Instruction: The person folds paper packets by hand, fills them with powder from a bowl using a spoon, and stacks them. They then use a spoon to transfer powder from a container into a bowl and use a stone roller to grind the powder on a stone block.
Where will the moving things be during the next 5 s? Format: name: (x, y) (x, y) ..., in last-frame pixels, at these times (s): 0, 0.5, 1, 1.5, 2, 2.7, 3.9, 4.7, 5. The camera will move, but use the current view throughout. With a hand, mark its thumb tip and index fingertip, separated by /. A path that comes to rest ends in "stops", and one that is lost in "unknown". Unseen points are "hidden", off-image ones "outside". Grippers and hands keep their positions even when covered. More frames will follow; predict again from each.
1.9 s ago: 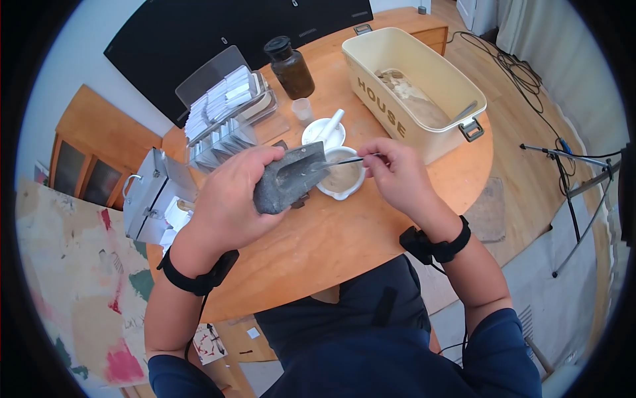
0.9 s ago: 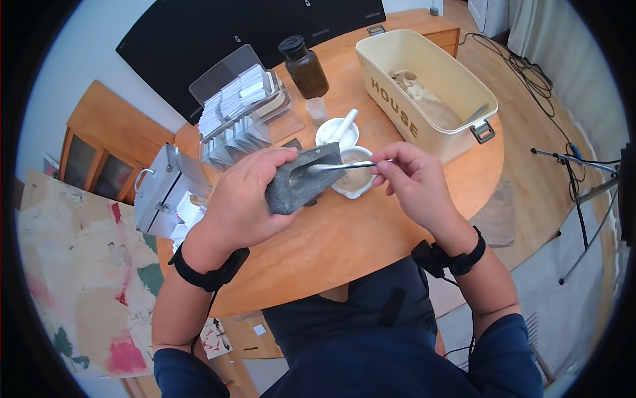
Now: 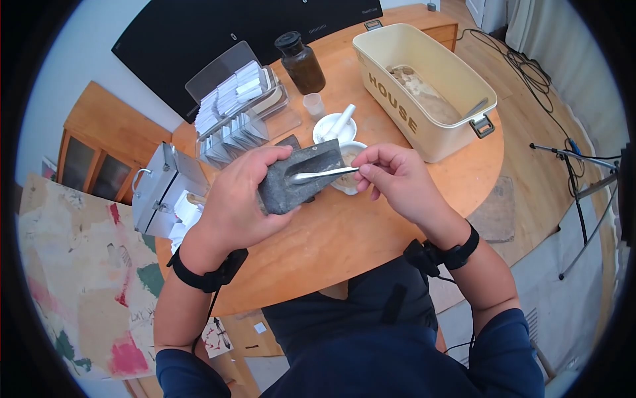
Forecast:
grey stone grinding trough: (301, 175) (300, 178) (300, 177) (293, 173) (246, 187) (275, 209) (273, 217) (260, 178) (260, 178)
small thin metal spoon: (330, 172) (357, 159) (364, 159) (374, 161) (367, 167) (367, 172) stops
left hand: (291, 203)/(289, 151) (286, 205)/(289, 155) (285, 205)/(292, 157) (283, 204)/(278, 150) (240, 211)/(217, 177) (277, 244)/(242, 223) (248, 280)/(227, 259) (244, 285)/(227, 265) (246, 286)/(228, 265)
right hand: (364, 167)/(356, 165) (384, 155)/(378, 153) (394, 159)/(386, 155) (398, 162)/(392, 159) (387, 178)/(383, 172) (258, 194)/(265, 213) (256, 239)/(286, 206) (234, 189)/(270, 180) (227, 180)/(264, 159)

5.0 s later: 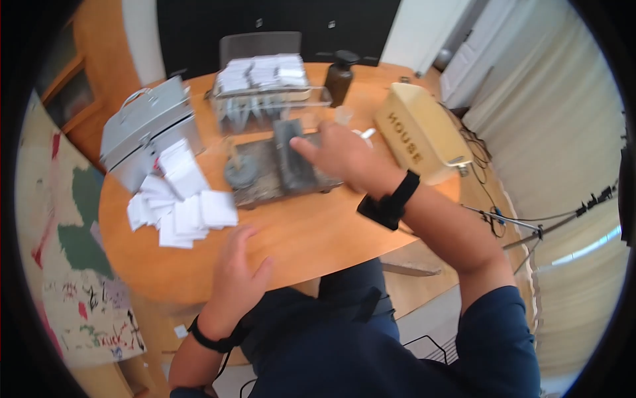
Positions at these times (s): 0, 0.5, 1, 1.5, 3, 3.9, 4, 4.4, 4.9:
large metal spoon: (464, 157) (464, 157) (464, 157) (458, 148) (430, 118) (426, 117) (418, 114) (423, 103) (435, 98)
left hand: (270, 260)/(256, 231) (289, 217)/(289, 210) (337, 217)/(339, 209) (345, 219)/(348, 213) (348, 228)/(351, 226) (352, 228)/(355, 225) (353, 228)/(354, 225) (351, 234)/(351, 228) (343, 236)/(344, 230)
right hand: (296, 141)/(325, 139) (461, 131)/(460, 132) (455, 155)/(455, 158) (460, 153)/(457, 153) (427, 114)/(426, 118) (421, 112)/(416, 117) (412, 111)/(410, 118) (427, 104)/(420, 106) (447, 102)/(441, 104)

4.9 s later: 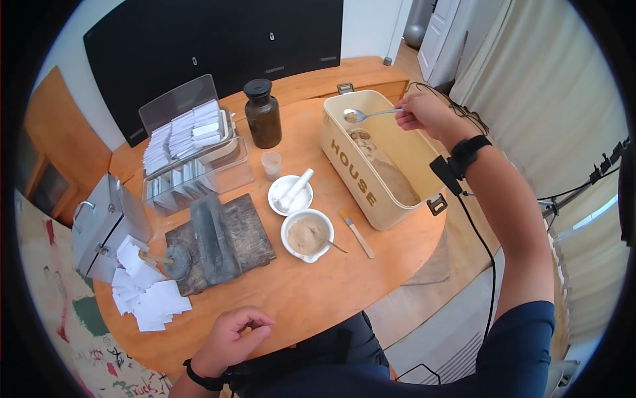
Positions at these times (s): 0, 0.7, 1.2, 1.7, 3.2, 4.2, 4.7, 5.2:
large metal spoon: (373, 113) (257, 181) (217, 221) (192, 237) hidden hidden hidden hidden
tan lump of caked powder: (351, 117) (249, 185) (220, 226) (212, 245) stops
left hand: (269, 332)/(269, 324) (286, 317)/(295, 313) (272, 358)/(281, 355) (267, 380)/(277, 375) (285, 367)/(295, 363) (286, 384)/(290, 378) (175, 308)/(175, 304) (181, 286)/(157, 259)
right hand: (404, 103)/(397, 109) (303, 154)/(294, 160) (240, 196)/(238, 200) (209, 223)/(209, 216) (360, 172)/(367, 173) (375, 263)/(377, 261) (335, 281)/(337, 279) (144, 270)/(138, 264)

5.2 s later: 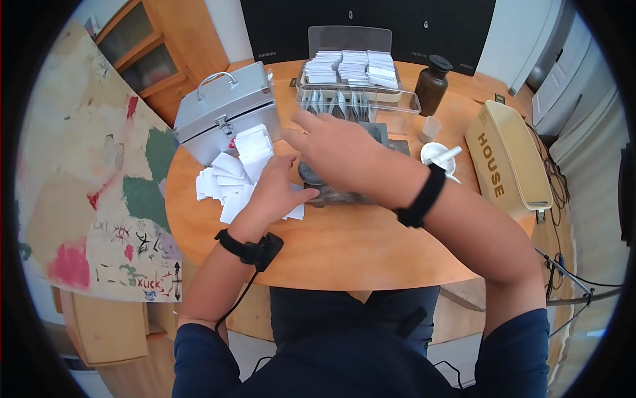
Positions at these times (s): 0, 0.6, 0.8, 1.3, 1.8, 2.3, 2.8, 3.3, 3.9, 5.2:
stone roller wheel with wooden axle: (310, 171) (323, 162) (327, 160) (365, 143) (377, 159) (380, 164) (378, 159) (382, 132) (378, 130) (378, 158)
left hand: (311, 191)/(297, 156) (321, 183)/(311, 155) (317, 170)/(314, 149) (345, 145)/(350, 131) (352, 160)/(355, 152) (353, 162)/(352, 157) (349, 157)/(344, 158) (354, 130)/(351, 126) (351, 129)/(348, 127) (355, 161)/(351, 159)
right hand: (306, 151)/(302, 143) (356, 143)/(356, 143) (356, 148)/(353, 150) (396, 140)/(397, 147) (401, 157)/(400, 158) (398, 159)/(402, 162) (394, 155)/(396, 158) (400, 129)/(402, 133) (393, 127)/(396, 133) (400, 153)/(404, 158)

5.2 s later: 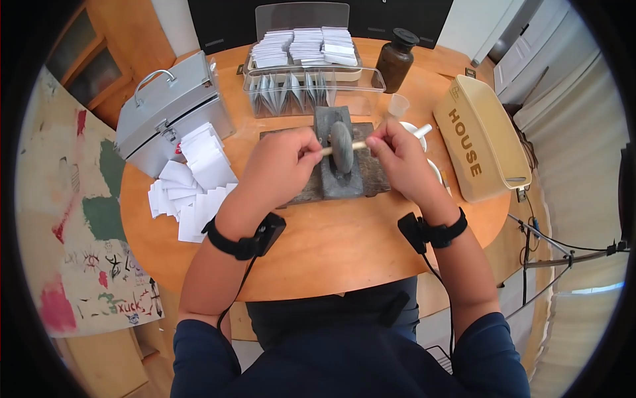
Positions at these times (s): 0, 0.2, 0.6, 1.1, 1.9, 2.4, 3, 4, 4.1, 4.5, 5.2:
stone roller wheel with wooden axle: (342, 147) (339, 153) (344, 164) (337, 155) (336, 148) (338, 151) (337, 146) (338, 146) (337, 148) (339, 145) (341, 144)
left hand: (316, 155)/(312, 154) (314, 161)/(311, 159) (321, 173)/(318, 169) (309, 161)/(307, 160) (306, 161)/(304, 162) (310, 156)/(308, 156) (313, 150)/(311, 151) (316, 147)/(310, 149) (316, 149)/(309, 152) (318, 148)/(312, 151) (321, 149)/(313, 150)
right hand: (367, 141)/(373, 145) (366, 147)/(372, 151) (370, 158)/(376, 159) (364, 148)/(370, 149) (361, 146)/(367, 148) (365, 144)/(369, 147) (366, 145)/(367, 144) (364, 154)/(363, 145) (365, 149)/(362, 145) stops

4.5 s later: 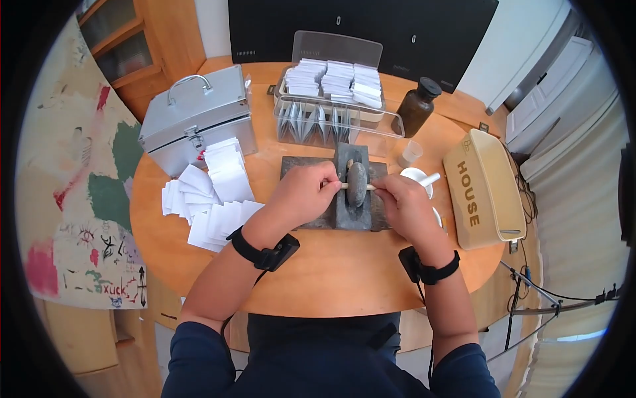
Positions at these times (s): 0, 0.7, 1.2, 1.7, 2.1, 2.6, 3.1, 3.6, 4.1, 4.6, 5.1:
stone roller wheel with wooden axle: (357, 185) (358, 185) (360, 194) (358, 154) (357, 172) (359, 179) (361, 192) stops
left hand: (338, 185)/(331, 186) (340, 186)/(333, 186) (339, 197)/(331, 198) (341, 151)/(336, 150) (341, 170)/(333, 168) (338, 178)/(332, 175) (341, 190)/(335, 189) stops
right hand: (381, 191)/(380, 188) (381, 191)/(380, 190) (384, 201)/(386, 200) (382, 158)/(382, 156) (382, 177)/(383, 176) (386, 185)/(388, 182) (385, 196)/(387, 195) (384, 195)/(384, 192) (384, 195)/(384, 193) (384, 196)/(385, 193) (385, 199)/(388, 197)

